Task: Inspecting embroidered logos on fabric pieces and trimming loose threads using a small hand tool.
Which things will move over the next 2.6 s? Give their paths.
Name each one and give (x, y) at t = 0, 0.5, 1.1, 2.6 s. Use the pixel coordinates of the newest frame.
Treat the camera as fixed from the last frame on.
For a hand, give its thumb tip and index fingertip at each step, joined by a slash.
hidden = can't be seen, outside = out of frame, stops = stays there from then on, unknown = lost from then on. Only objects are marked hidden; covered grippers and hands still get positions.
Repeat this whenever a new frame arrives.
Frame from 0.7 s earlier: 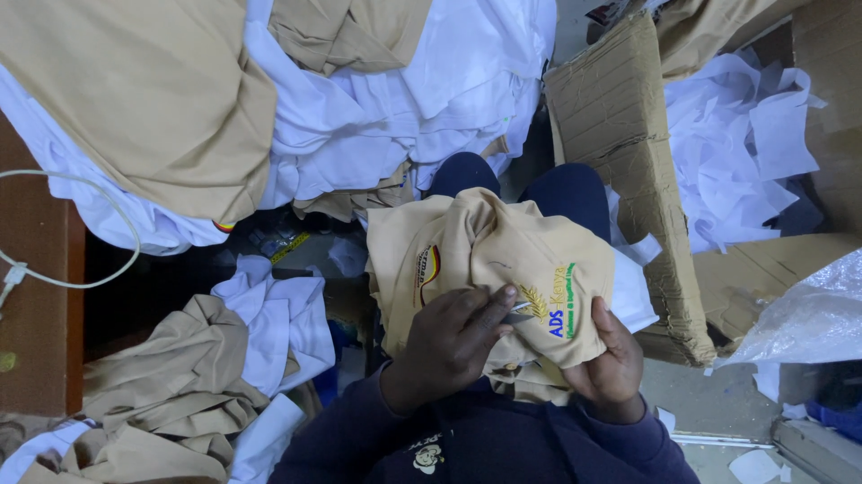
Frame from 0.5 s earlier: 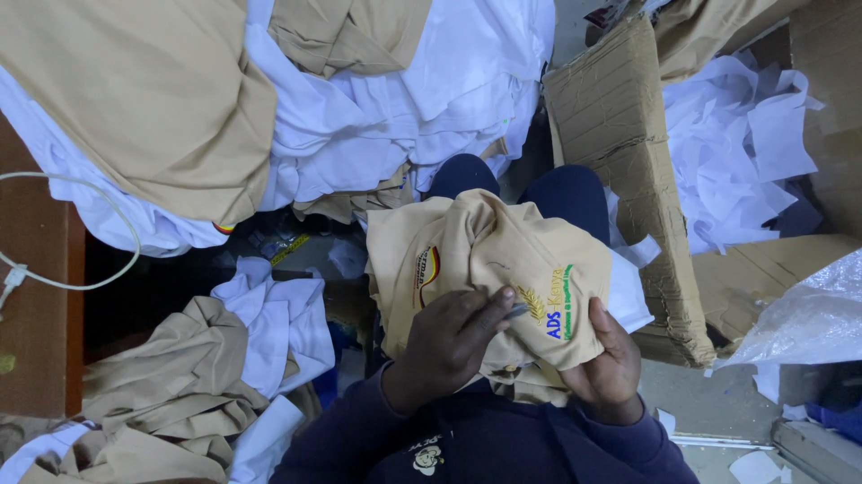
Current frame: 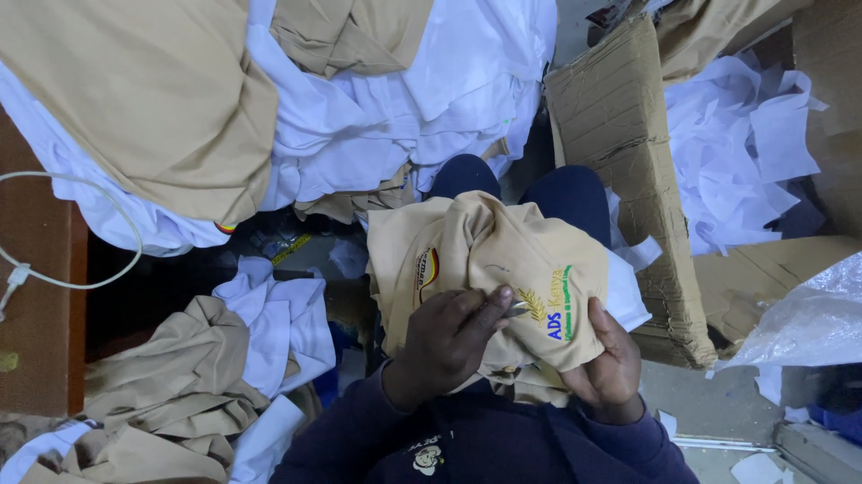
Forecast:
beige fabric piece with embroidered logos: (490, 281) (491, 281) (485, 287) (501, 304)
left hand: (504, 315)/(507, 290) (505, 331)/(500, 282) (474, 341)/(490, 317) (506, 390)/(547, 374)
right hand: (593, 298)/(551, 265) (596, 295)/(558, 265) (562, 339)/(569, 301) (651, 303)/(662, 296)

